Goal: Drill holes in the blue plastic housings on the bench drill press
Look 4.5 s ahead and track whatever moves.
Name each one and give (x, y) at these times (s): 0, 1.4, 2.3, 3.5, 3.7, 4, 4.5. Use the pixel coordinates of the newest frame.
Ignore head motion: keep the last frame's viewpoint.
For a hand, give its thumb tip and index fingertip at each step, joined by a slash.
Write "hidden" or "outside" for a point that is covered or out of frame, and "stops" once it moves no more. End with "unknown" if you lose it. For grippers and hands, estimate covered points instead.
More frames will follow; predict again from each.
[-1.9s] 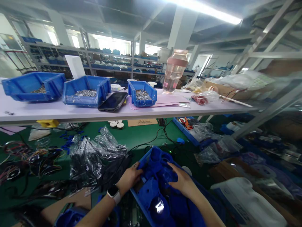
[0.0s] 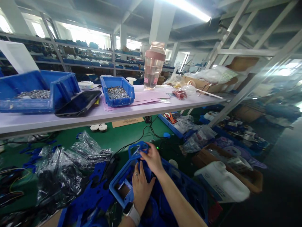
blue plastic housing with square opening: (126, 189) (130, 177) (102, 165) (101, 164) (101, 170) stops
left hand: (150, 175)/(141, 163) (129, 194)/(138, 172) (93, 171)/(94, 157) (101, 164)/(98, 161) (147, 185)/(152, 185) (153, 181)/(156, 178) (136, 161)/(135, 161)
right hand: (139, 152)/(144, 144) (159, 167)/(159, 166) (123, 165)/(123, 158) (139, 162)/(139, 162) (164, 181)/(158, 170) (163, 179)/(158, 167) (161, 172)/(161, 164)

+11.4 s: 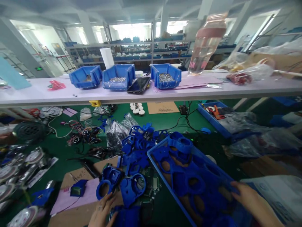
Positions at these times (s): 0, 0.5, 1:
left hand: (115, 211)/(115, 197) (129, 198)/(126, 177) (115, 224)/(117, 202)

